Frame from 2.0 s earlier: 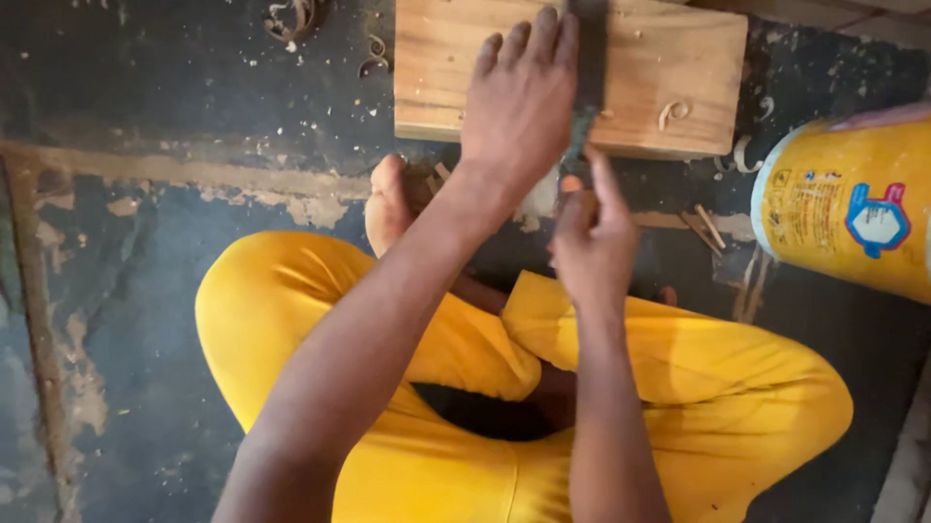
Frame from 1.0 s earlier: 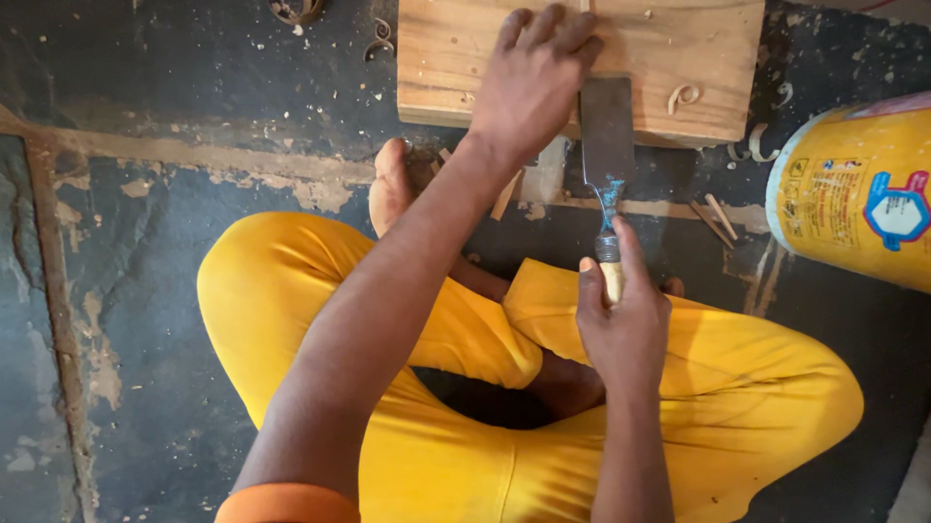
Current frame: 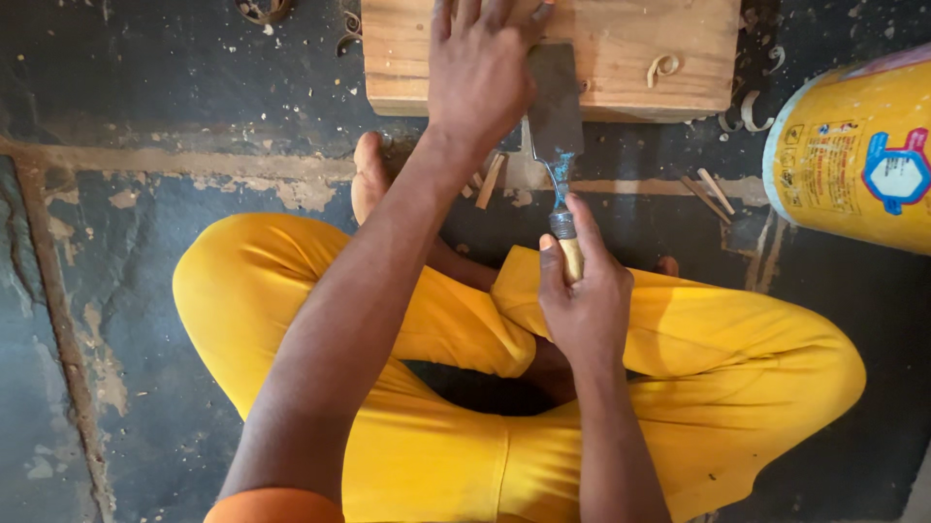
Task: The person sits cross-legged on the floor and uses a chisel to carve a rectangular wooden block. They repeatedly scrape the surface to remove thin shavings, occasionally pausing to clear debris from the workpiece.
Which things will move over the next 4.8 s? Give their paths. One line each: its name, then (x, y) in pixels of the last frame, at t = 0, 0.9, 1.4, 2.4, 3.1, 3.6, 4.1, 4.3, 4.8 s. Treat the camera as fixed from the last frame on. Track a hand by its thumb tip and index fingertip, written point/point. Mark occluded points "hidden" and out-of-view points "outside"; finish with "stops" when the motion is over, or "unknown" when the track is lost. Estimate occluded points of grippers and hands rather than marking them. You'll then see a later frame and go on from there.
wide chisel with wooden handle: (560, 164) (549, 106) (543, 110) (602, 160) (591, 153) (586, 152) (576, 145) stops
small thin wooden stick: hidden (538, 14) outside outside hidden hidden outside outside outside
left hand: (507, 55)/(544, 0) (578, 151)/(633, 107) (603, 86)/(655, 63) (513, 24)/(527, 8) (518, 6)/outside outside (523, 11)/outside (465, 21)/outside (477, 56)/outside
right hand: (547, 239)/(571, 198) (549, 234)/(558, 222) (532, 167)/(538, 155) (586, 234)/(610, 200) (574, 222)/(597, 187) (570, 220)/(590, 186) (564, 219)/(593, 183) (568, 225)/(596, 187) (565, 216)/(592, 179)

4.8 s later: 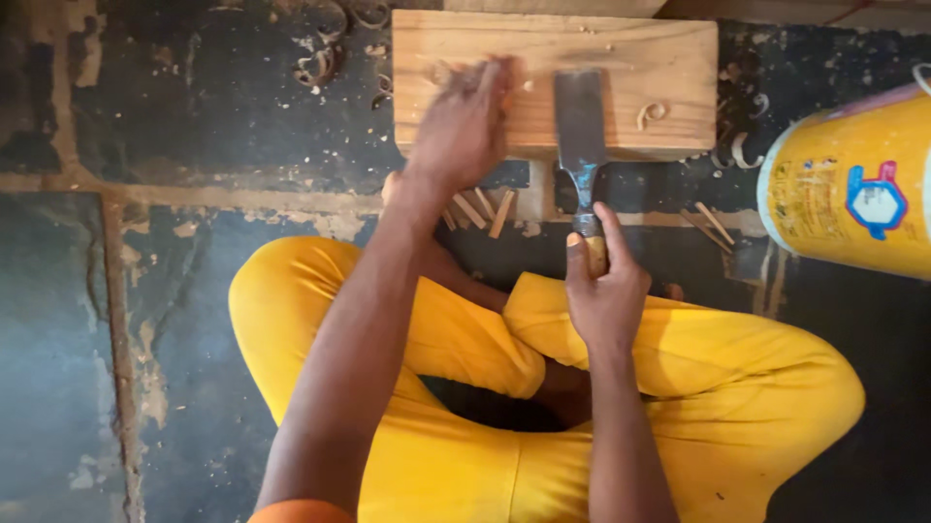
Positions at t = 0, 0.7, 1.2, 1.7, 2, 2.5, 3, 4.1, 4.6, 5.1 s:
wide chisel with wooden handle: (582, 174) (710, 175) (681, 168) (616, 164) (609, 164) (616, 173) stops
small thin wooden stick: (546, 53) (543, 61) (541, 87) (559, 125) (694, 229) (718, 208) stops
small thin wooden stick: (502, 214) (502, 214) (502, 214) (502, 214) (502, 214) (502, 214) hidden (552, 47) (554, 63) (556, 87)
left hand: (494, 100)/(496, 54) (541, 75)/(545, 73) (540, 69)/(545, 41) (568, 109)/(559, 79) (714, 211)/(697, 198) (498, 182)/(494, 172) (509, 207)/(505, 202) (544, 83)/(550, 21) (557, 73)/(557, 51) (548, 64)/(543, 56)
right hand: (574, 236)/(598, 203) (659, 247)/(708, 208) (641, 240)/(689, 199) (590, 239)/(627, 199) (558, 253)/(585, 219) (577, 239)/(621, 201) (585, 235)/(626, 199) (581, 228)/(622, 194) stops

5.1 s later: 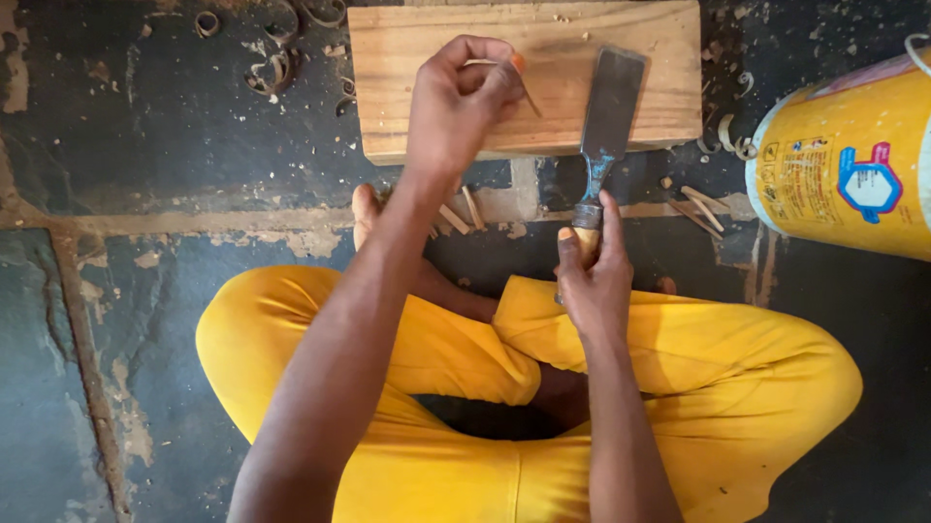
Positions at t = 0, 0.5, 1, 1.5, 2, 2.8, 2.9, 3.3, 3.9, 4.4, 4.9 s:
wide chisel with wooden handle: (598, 167) (599, 167) (600, 164) (599, 167) (601, 165) (573, 184) (567, 185) (545, 184) (538, 185) stops
small thin wooden stick: (525, 90) (523, 95) (507, 67) (531, 58) (511, 40) hidden hidden hidden hidden hidden hidden
left hand: (514, 65)/(509, 57) (508, 65)/(510, 63) (501, 59)/(501, 20) (540, 118)/(555, 86) (504, 91)/(516, 67) (502, 69)/(514, 41) (501, 70)/(515, 39) (486, 87)/(517, 36) (483, 90)/(516, 42) (484, 93)/(513, 45) (506, 127)/(519, 88)
right hand: (560, 234)/(602, 192) (561, 235)/(603, 193) (563, 235)/(605, 195) (563, 233)/(603, 193) (572, 233)/(612, 193) (563, 260)/(592, 214) (551, 260)/(585, 209) (536, 257)/(561, 214) (531, 257)/(553, 213) (532, 256)/(553, 213) (528, 257)/(546, 210)

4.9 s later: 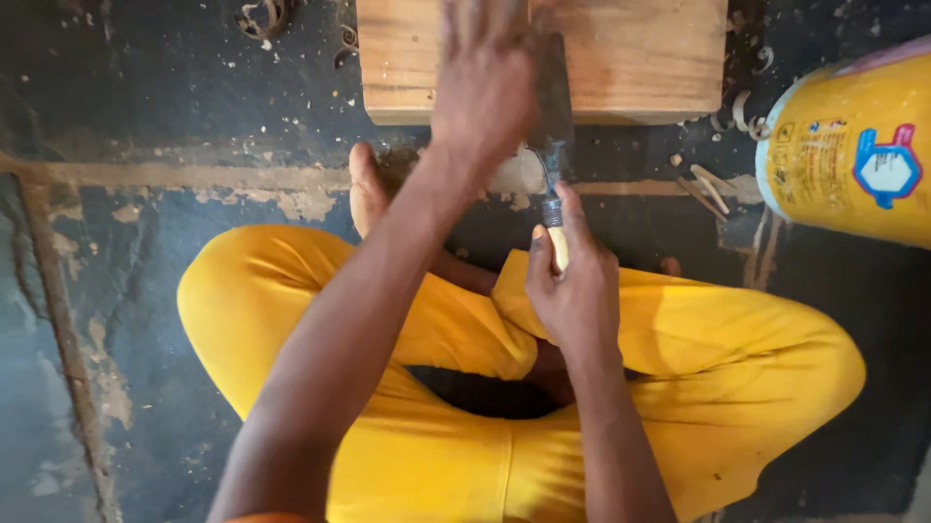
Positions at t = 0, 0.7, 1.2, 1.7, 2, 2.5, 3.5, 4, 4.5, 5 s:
wide chisel with wooden handle: (551, 157) (539, 91) (548, 79) (535, 97) (551, 78) (604, 158) (585, 160) (578, 157) stops
left hand: (519, 88)/(536, 44) (552, 71)/(561, 13) (494, 96)/(513, 26) (507, 86)/(505, 11) (503, 79)/(508, 7) (504, 52)/outside (505, 34)/outside (527, 31)/(533, 13) (520, 31)/(538, 6) (506, 35)/outside
right hand: (539, 229)/(561, 180) (525, 150)/(551, 97) (536, 158)/(556, 105) (523, 163)/(547, 107) (539, 154)/(569, 102) (580, 237)/(611, 197) (557, 235)/(589, 184) (557, 236)/(583, 186) stops

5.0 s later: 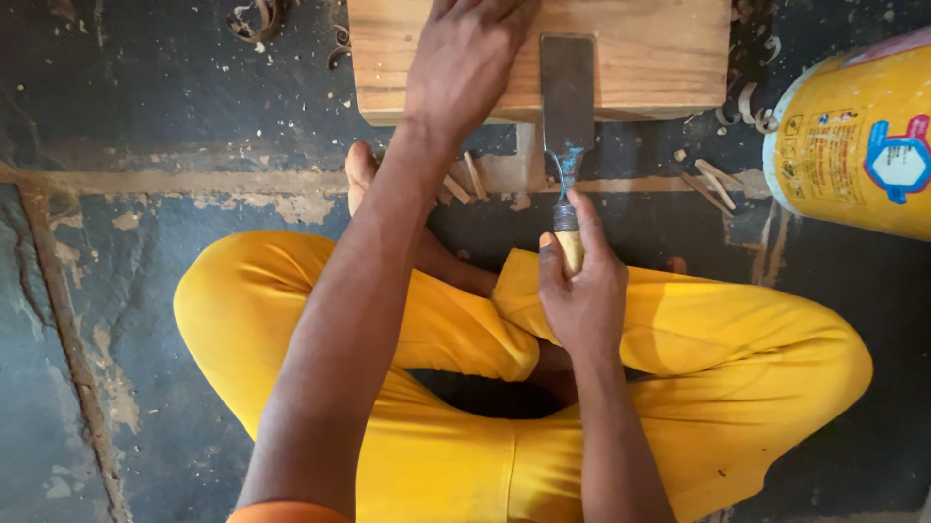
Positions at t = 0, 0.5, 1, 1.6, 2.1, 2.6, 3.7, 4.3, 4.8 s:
wide chisel with wooden handle: (567, 160) (567, 159) (566, 158) (562, 160) (557, 164) (544, 155) (539, 125) (565, 91) (565, 154)
left hand: (499, 34)/outside (494, 36)/(518, 5) (525, 29)/(520, 22) (523, 29)/(514, 23) (498, 37)/(515, 20) (502, 41)/(515, 27) (603, 107)/(637, 101) (515, 33)/(544, 16) (487, 31)/outside
right hand: (547, 238)/(573, 192) (546, 236)/(572, 189) (547, 237)/(572, 191) (546, 237)/(570, 189) (540, 239)/(564, 196) (531, 229)/(553, 185) (533, 202)/(552, 169) (552, 159)/(570, 120) (552, 230)/(574, 190)

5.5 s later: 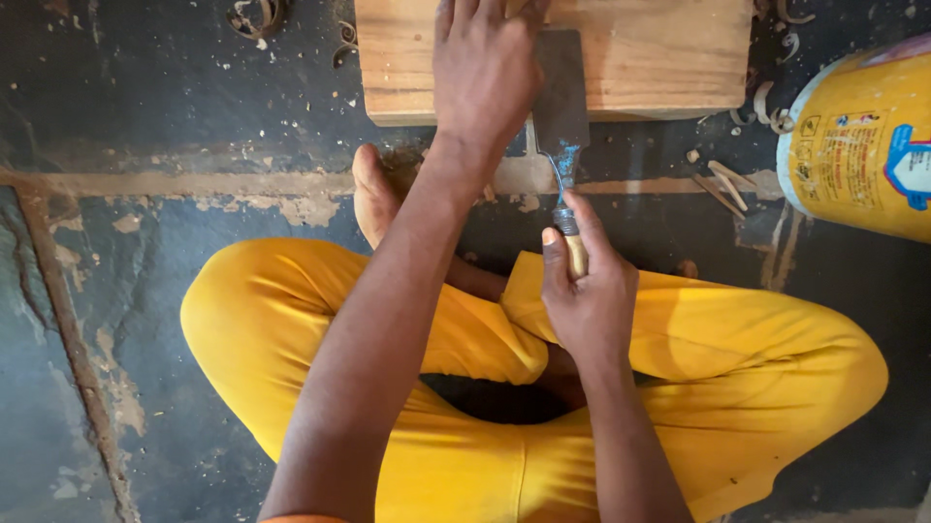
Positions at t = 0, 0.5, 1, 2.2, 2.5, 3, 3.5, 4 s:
wide chisel with wooden handle: (566, 163) (566, 161) (566, 160) (611, 130) (604, 160) (632, 160) (579, 167) (567, 164)
curled wood shaving: hidden hidden hidden outside (617, 39) (743, 47) hidden hidden
left hand: (514, 40)/outside (511, 39)/outside (522, 58)/(537, 6) (525, 52)/(552, 7) (524, 43)/(541, 1) (541, 32)/outside (509, 34)/outside (510, 43)/(534, 12)
right hand: (549, 235)/(568, 197) (550, 233)/(571, 191) (552, 233)/(569, 192) (587, 207)/(616, 158) (589, 244)/(611, 204) (602, 236)/(634, 189) (558, 242)/(586, 196) (553, 238)/(577, 196)

